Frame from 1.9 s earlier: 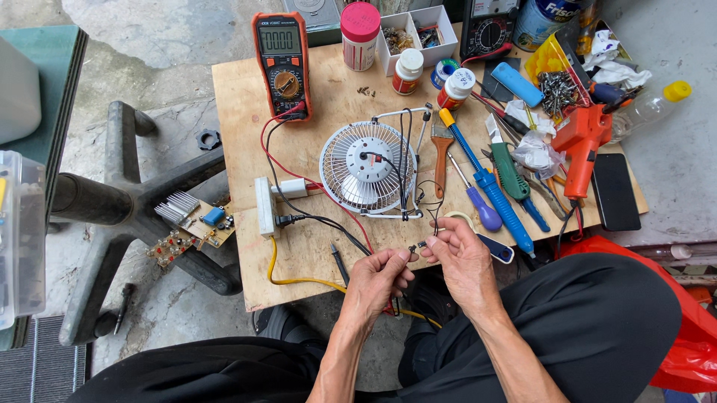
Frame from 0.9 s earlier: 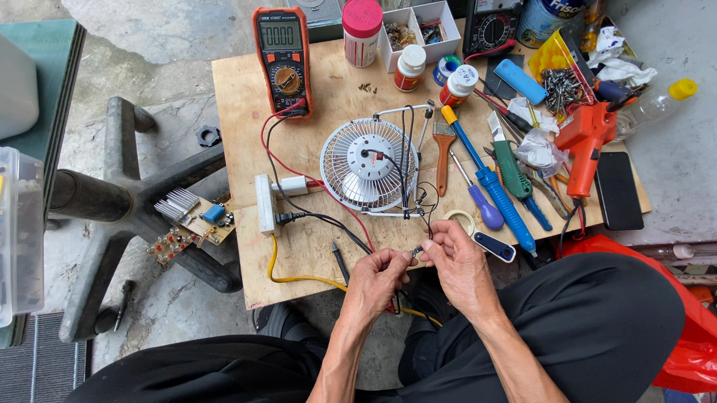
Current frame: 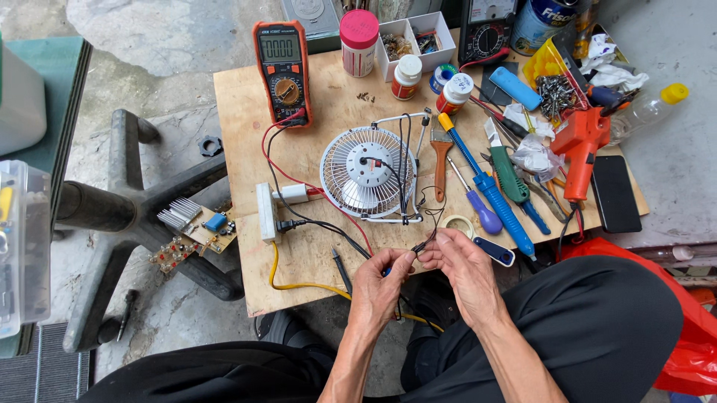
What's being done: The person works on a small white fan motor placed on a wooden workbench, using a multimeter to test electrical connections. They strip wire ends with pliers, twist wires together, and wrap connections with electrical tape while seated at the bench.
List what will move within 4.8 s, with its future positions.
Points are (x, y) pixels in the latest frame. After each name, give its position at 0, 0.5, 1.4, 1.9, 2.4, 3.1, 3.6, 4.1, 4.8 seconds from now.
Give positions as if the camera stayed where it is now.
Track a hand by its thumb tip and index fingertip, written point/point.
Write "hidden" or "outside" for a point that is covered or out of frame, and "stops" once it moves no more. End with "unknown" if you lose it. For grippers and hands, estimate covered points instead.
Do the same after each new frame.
blue cylindrical battery: (387, 271) (393, 271) (392, 274) (402, 262) (412, 250) (408, 230) (403, 228) (396, 235) (393, 224)
thin black cable with plug: (431, 233) (442, 230) (442, 232) (444, 230) (437, 198) (437, 183) (423, 180) (417, 195) (426, 189)
left hand: (411, 254)/(416, 262) (418, 261)/(417, 259) (418, 263)/(417, 263) (419, 269)/(419, 259) (418, 224)/(415, 220) (413, 208)/(402, 204) (405, 203)/(400, 200) (395, 232)/(381, 231) (398, 228)/(384, 212)
right hand: (439, 236)/(429, 234) (442, 238)/(431, 236) (439, 240)/(432, 242) (447, 234)/(442, 238) (446, 222)/(431, 228) (448, 173)/(422, 154) (422, 180)/(423, 176) (416, 179)/(416, 188) (414, 171)/(417, 178)

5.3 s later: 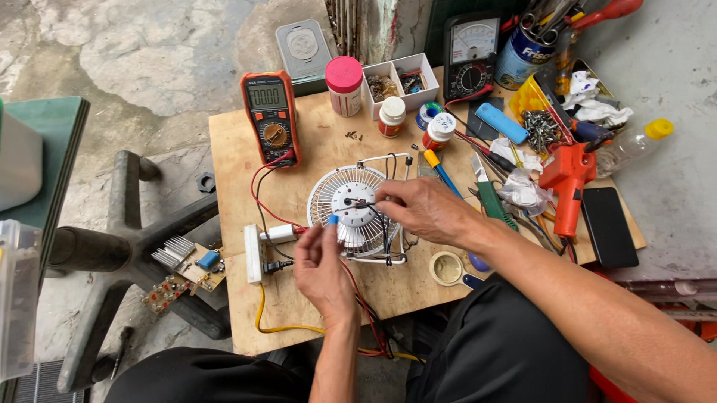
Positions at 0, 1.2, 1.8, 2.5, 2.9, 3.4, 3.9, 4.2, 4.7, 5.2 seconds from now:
blue cylindrical battery: (333, 222) (368, 252) (373, 256) (371, 259) (394, 275) (429, 234) (429, 238) (413, 244) (383, 258) (385, 256)
thin black cable with plug: (401, 226) (413, 248) (421, 255) (421, 258) (408, 247) (389, 230) stops
left hand: (333, 226)/(319, 225) (376, 257)/(367, 247) (374, 262)/(377, 250) (376, 264)/(381, 251) (398, 282)/(395, 271) (411, 275)/(383, 250) (392, 270)/(387, 259) (369, 270)/(370, 255) (369, 270)/(362, 244) (359, 269)/(355, 251)
right hand: (381, 205)/(376, 209) (418, 237)/(420, 245) (434, 246)/(441, 253) (436, 248)/(435, 257) (408, 282)/(405, 267) (433, 238)/(432, 244) (435, 241)/(442, 245) (419, 249)/(423, 252) (388, 263)/(385, 260) (389, 264)/(388, 254)

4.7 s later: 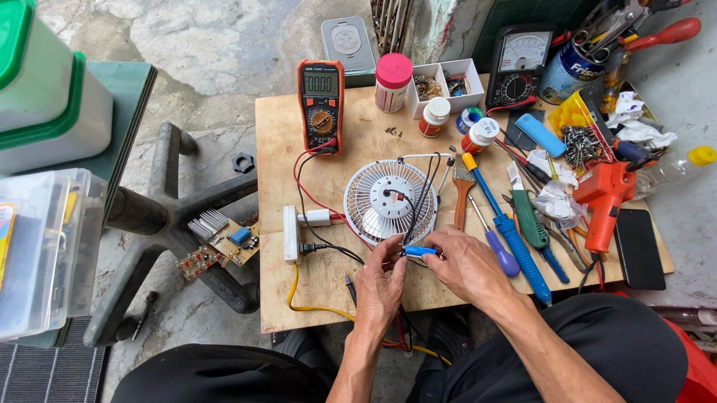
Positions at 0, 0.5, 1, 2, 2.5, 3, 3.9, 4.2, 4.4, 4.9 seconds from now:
left hand: (404, 261)/(399, 235) (397, 258)/(392, 241) (406, 250)/(407, 255) (399, 261)/(397, 258) (426, 248)/(421, 247) (391, 240)/(400, 254) (402, 257)/(402, 252) (402, 259)/(404, 255) (402, 258)/(404, 255) (418, 256)/(419, 252)
right hand: (425, 256)/(421, 253) (425, 257)/(424, 248) (425, 260)/(415, 249) (438, 251)/(429, 237) (442, 232)/(421, 213) (428, 258)/(419, 244) stops

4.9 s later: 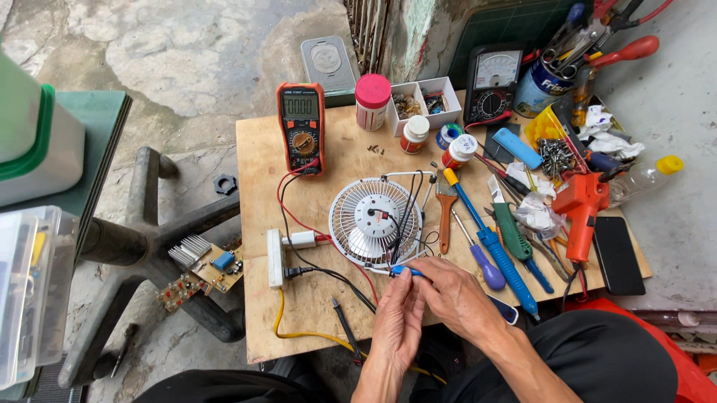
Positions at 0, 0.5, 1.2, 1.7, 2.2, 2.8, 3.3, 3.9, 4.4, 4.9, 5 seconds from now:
left hand: (406, 275)/(406, 271) (408, 276)/(411, 275) (408, 276)/(413, 273) (406, 276)/(409, 274) (384, 271)/(400, 273) (387, 272)/(394, 276) (388, 272)/(402, 274) (389, 273)/(403, 274) (387, 272)/(402, 271) (397, 270)/(403, 275) (402, 274)/(405, 277)
right hand: (415, 280)/(405, 266) (416, 173)/(409, 172) (402, 170)/(395, 164) (437, 244)/(431, 240) (416, 274)/(409, 263) (417, 277)/(409, 262) (409, 272)/(407, 263) (410, 271)/(408, 264) (411, 277)/(409, 265) stops

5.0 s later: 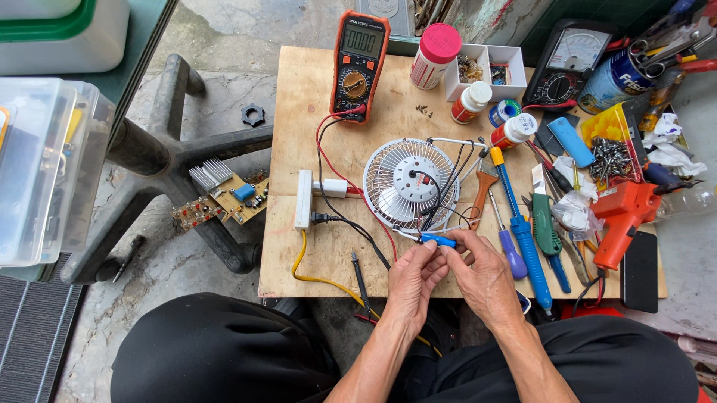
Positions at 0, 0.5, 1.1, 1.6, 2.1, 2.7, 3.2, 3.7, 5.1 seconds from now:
blue cylindrical battery: (439, 241) (438, 241) (438, 241) (438, 240) (438, 241) (438, 241) (448, 241) (455, 258) (456, 265)
left hand: (433, 244)/(435, 247) (429, 239)/(433, 246) (432, 242)/(434, 248) (429, 241)/(432, 247) (430, 239)/(433, 245) (432, 240)/(433, 247) (432, 250)/(426, 251) (460, 266)/(457, 252) (464, 271)/(460, 261)
right hand: (444, 249)/(444, 237) (443, 250)/(443, 237) (443, 249)/(443, 237) (443, 249)/(443, 237) (442, 251)/(442, 237) (445, 249)/(444, 233) (454, 249)/(450, 239) (458, 274)/(454, 258) (455, 276)/(453, 256)

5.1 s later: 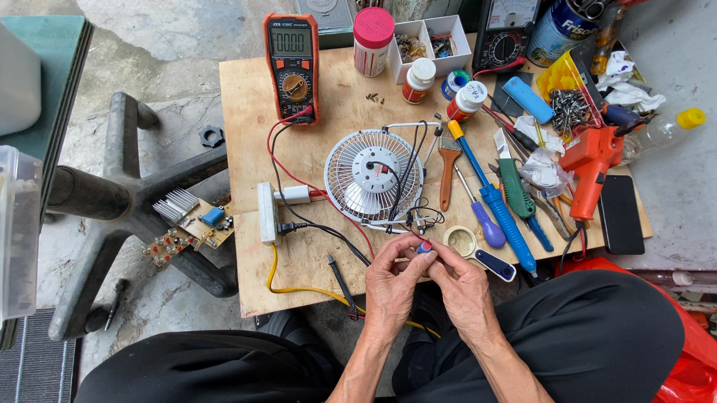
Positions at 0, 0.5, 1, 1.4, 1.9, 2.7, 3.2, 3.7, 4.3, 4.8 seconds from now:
left hand: (430, 255)/(425, 245) (416, 245)/(416, 234) (420, 250)/(416, 234) (416, 248)/(416, 234) (422, 253)/(413, 229) (414, 246)/(416, 233) (410, 244)/(416, 231) (411, 245)/(416, 237) (411, 245)/(421, 237) (414, 246)/(415, 236)
right hand: (428, 260)/(425, 239) (426, 261)/(425, 246) (433, 261)/(432, 251) (433, 263)/(433, 251) (433, 264)/(433, 249) (430, 264)/(433, 250) (435, 262)/(437, 245) (442, 257)/(436, 246) (436, 256)/(439, 249) (431, 259)/(432, 250)

